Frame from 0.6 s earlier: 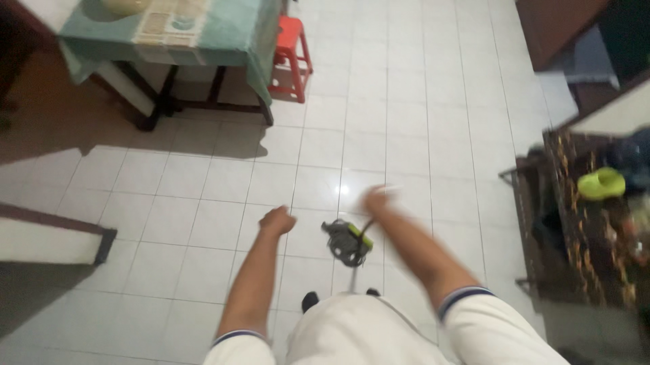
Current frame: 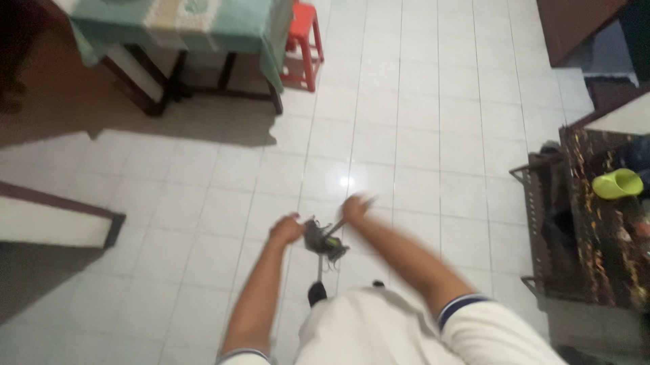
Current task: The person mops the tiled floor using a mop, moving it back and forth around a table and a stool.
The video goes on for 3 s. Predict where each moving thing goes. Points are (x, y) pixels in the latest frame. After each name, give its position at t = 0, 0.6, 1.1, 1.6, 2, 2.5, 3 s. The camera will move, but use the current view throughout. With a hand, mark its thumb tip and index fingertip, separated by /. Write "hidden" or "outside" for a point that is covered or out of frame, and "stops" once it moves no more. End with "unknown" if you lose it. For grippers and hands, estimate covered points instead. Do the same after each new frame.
string mop with grey head and brown handle: (331, 232) (373, 264) (364, 247) (351, 262) (332, 251) (380, 233) (361, 245)
left hand: (302, 228)/(295, 219) (300, 240)/(295, 233) (341, 240)/(336, 231) (324, 251)/(323, 248) (350, 259)/(347, 247) (304, 242)/(296, 235) (292, 238)/(283, 227)
right hand: (371, 203)/(378, 204) (447, 291)/(451, 291) (435, 263)/(430, 261) (384, 279)/(380, 271) (340, 276)/(338, 255) (420, 208)/(416, 214) (352, 218)/(356, 217)

